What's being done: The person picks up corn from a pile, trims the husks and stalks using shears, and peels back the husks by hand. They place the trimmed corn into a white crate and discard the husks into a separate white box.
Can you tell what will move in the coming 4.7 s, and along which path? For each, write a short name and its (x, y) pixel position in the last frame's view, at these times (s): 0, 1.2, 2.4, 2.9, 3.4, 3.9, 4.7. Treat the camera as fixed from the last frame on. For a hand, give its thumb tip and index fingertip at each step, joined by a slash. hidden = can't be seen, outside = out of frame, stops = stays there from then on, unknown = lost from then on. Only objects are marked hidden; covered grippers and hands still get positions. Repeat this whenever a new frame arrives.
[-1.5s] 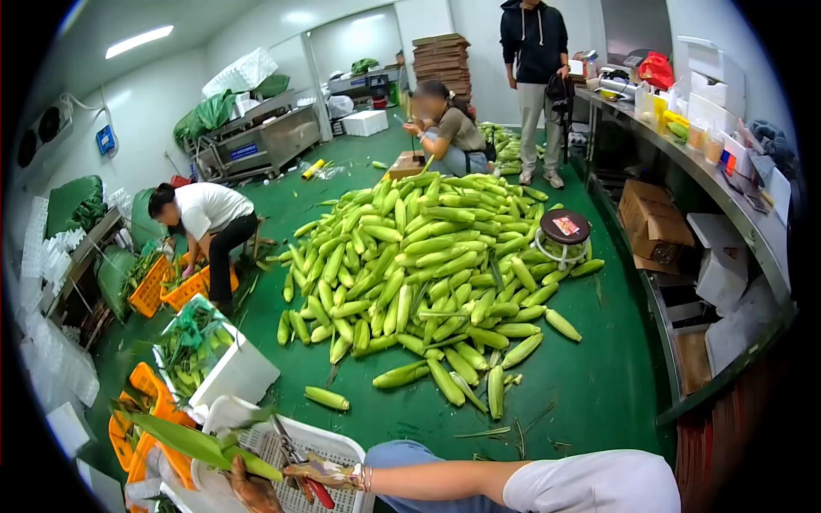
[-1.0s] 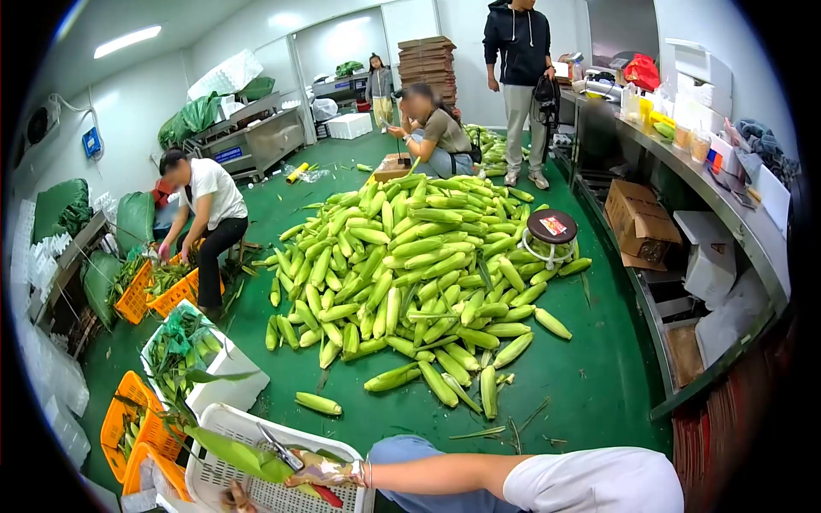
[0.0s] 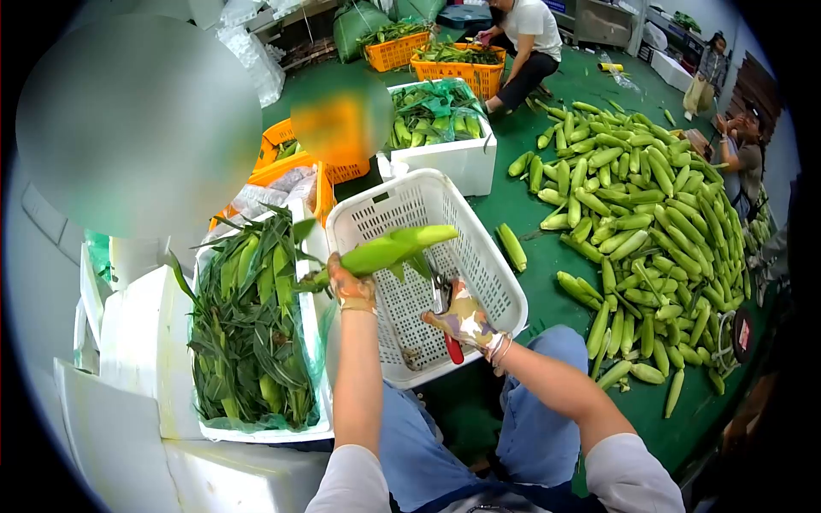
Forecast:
red-handled shears: (448, 321) (483, 311) (453, 296) (461, 291) (487, 292) (481, 295) (573, 266)
green ear of corn: (387, 250) (377, 277) (379, 282) (432, 264) (423, 296) (407, 286) (593, 316)
left hand: (332, 253)/(343, 244) (325, 252)/(332, 248) (355, 236)/(372, 232) (437, 250)/(428, 244) (442, 297)/(418, 265) (411, 285)/(420, 262) (591, 284)/(593, 288)
right hand: (424, 316)/(453, 288) (468, 308)/(480, 299) (442, 299)/(454, 275) (441, 297)/(455, 269) (466, 299)/(467, 269) (465, 300)/(462, 292) (566, 264)/(552, 264)

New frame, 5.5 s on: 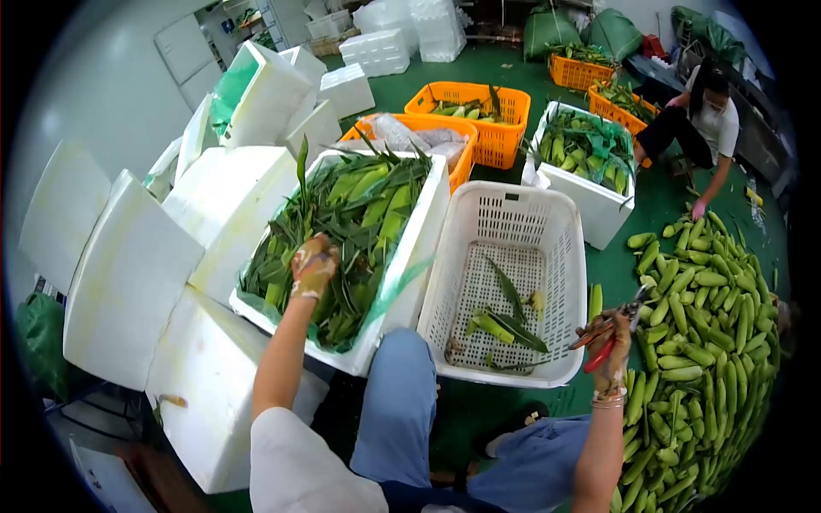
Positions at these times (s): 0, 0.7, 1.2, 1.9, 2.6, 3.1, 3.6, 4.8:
red-handled shears: (616, 327) (534, 326) (559, 329) (551, 315) (559, 306) (569, 303) (545, 328) (561, 344)
green ear of corn: hidden (413, 155) (532, 275) (534, 266) (514, 275) (488, 271) (482, 294) (503, 329)
left hand: (338, 240)/(335, 242) (390, 205)/(383, 176) (492, 293)/(497, 265) (516, 247)/(542, 246) (509, 230)/(524, 238) (474, 225)/(482, 231) (518, 279)/(509, 271) (532, 318)/(535, 323)
right hand: (622, 313)/(606, 314) (516, 321)/(542, 295) (544, 319)/(559, 298) (534, 317)/(552, 298) (535, 310)/(541, 298) (553, 302)/(559, 294) (532, 329)/(553, 310) (543, 341)/(548, 325)

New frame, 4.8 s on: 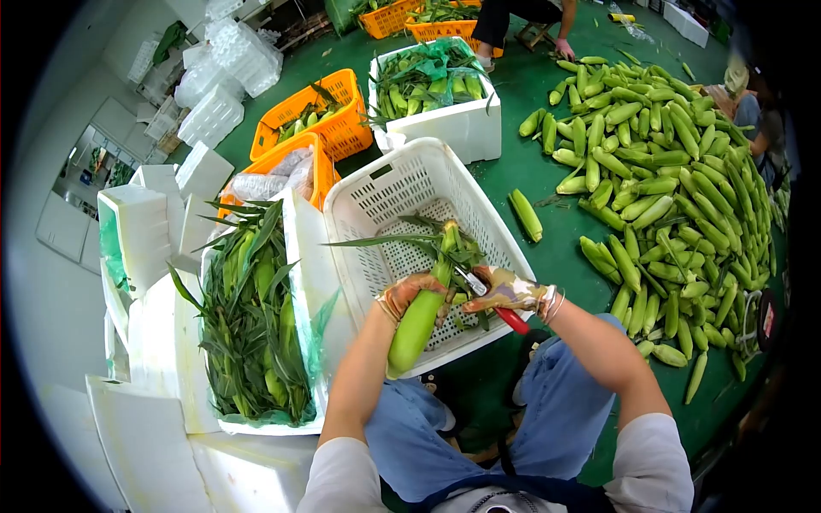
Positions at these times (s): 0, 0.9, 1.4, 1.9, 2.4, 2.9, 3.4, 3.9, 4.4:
red-handled shears: (488, 295) (694, 263) (587, 267) (503, 281) (499, 281) (497, 294) (470, 295) (472, 308) (494, 286)
green ear of corn: hidden (288, 334) (259, 314) (421, 246) (436, 233) (400, 240) (409, 249) (390, 260) (369, 270)
left hand: (439, 292)/(449, 292) (270, 329)/(265, 327) (272, 348)/(267, 334) (394, 278)/(386, 242) (417, 252)/(406, 227) (340, 246)/(351, 238) (350, 254)/(353, 257) (331, 247)/(339, 245) (311, 245)/(314, 245)
right hand: (464, 307)/(465, 283) (697, 250)/(691, 250) (571, 272)/(571, 250) (479, 288)/(485, 261) (474, 295)/(491, 254) (474, 294)/(492, 268) (447, 287)/(457, 282) (476, 309)/(480, 288) (474, 303)/(490, 273)

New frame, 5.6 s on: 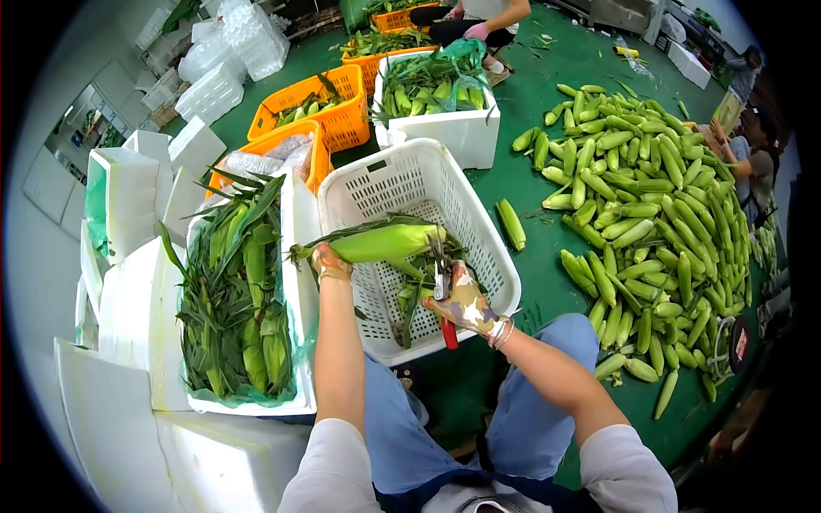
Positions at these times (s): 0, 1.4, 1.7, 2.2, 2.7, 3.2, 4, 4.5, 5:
red-handled shears: (443, 292) (456, 287) (467, 273) (461, 267) (453, 225) (471, 270) (466, 263) (452, 255) (537, 276)
green ear of corn: (382, 244) (386, 248) (396, 269) (394, 275) (407, 281) (343, 250) (343, 259) (339, 264) (502, 252)
left hand: (323, 235)/(331, 224) (400, 244)/(383, 224) (413, 261)/(404, 240) (411, 275)/(403, 247) (403, 240)/(408, 241) (292, 220)/(298, 219) (287, 221)/(295, 222) (285, 217)/(309, 216) (420, 213)/(405, 214)
right hand: (427, 299)/(448, 268) (437, 296)/(449, 263) (447, 280)/(449, 253) (445, 278)/(449, 278) (429, 238)/(435, 234) (457, 281)/(474, 265) (449, 274)/(471, 251) (440, 271)/(457, 251) (532, 262)/(523, 264)

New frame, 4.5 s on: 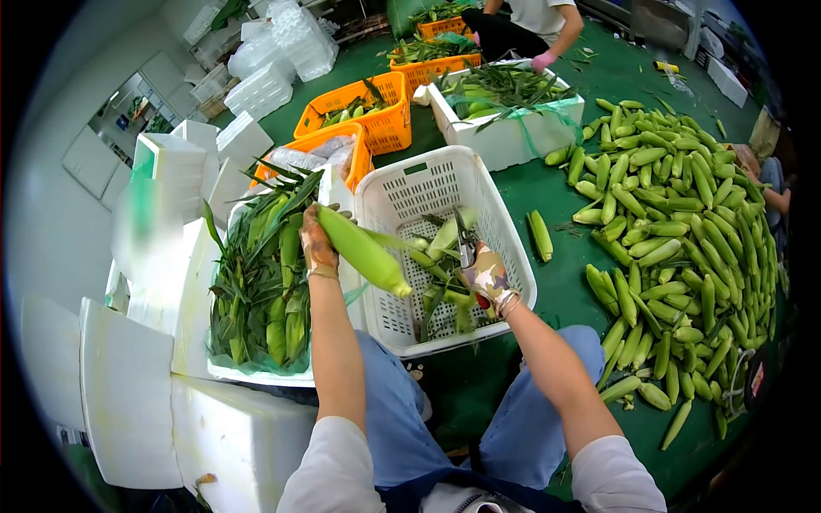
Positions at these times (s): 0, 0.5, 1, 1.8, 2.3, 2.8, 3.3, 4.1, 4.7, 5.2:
red-handled shears: (468, 254) (546, 280) (724, 285) (475, 263) (474, 268) (487, 261) (492, 293) (488, 306) (490, 266) (477, 274)
green ear of corn: (362, 251) (515, 254) hidden hidden hidden hidden hidden hidden hidden hidden
green ear of corn: hidden hidden hidden (407, 224) (420, 238) (417, 238) (440, 271) (408, 227) (476, 219) (422, 275)
left hand: (317, 205)/(339, 207) (442, 213)/(429, 214) (293, 245)/(280, 245) (385, 258)/(381, 236) (389, 268)/(395, 247) (384, 260)/(391, 225) (402, 240)/(418, 233) (387, 228)/(389, 222) (441, 218)/(435, 206) (430, 228)/(433, 228)
right hand: (455, 267)/(474, 250) (541, 265)/(535, 268) (737, 273)/(732, 266) (456, 276)/(477, 236) (463, 282)/(475, 244) (487, 282)/(498, 265) (472, 284)/(485, 272) (475, 312)/(478, 310) (476, 242)/(474, 250) (465, 288)/(484, 256)

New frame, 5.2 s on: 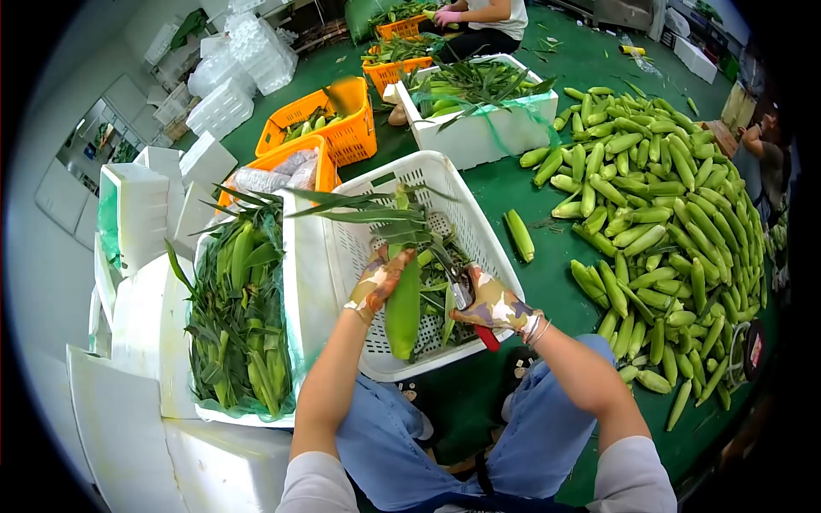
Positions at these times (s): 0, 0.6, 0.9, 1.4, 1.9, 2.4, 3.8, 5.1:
red-handled shears: (462, 295) (475, 290) (476, 302) (473, 307) (480, 311) (480, 301) (695, 404) (633, 365)
green ear of corn: (403, 301) (385, 331) (386, 323) (396, 316) (395, 302) (432, 276) (698, 348) hidden
left hand: (405, 250)/(409, 248) (406, 291)/(411, 286) (407, 286)/(410, 281) (402, 292)/(404, 286) (416, 268)/(406, 252) (442, 285)/(428, 267) (346, 136)/(363, 147) (412, 217)/(407, 210)
right hand: (450, 312)/(467, 275) (452, 288)/(458, 297) (458, 313)/(456, 293) (453, 310)/(456, 310) (467, 314)/(477, 297) (472, 311)/(493, 285) (712, 377)/(703, 366) (639, 354)/(634, 354)

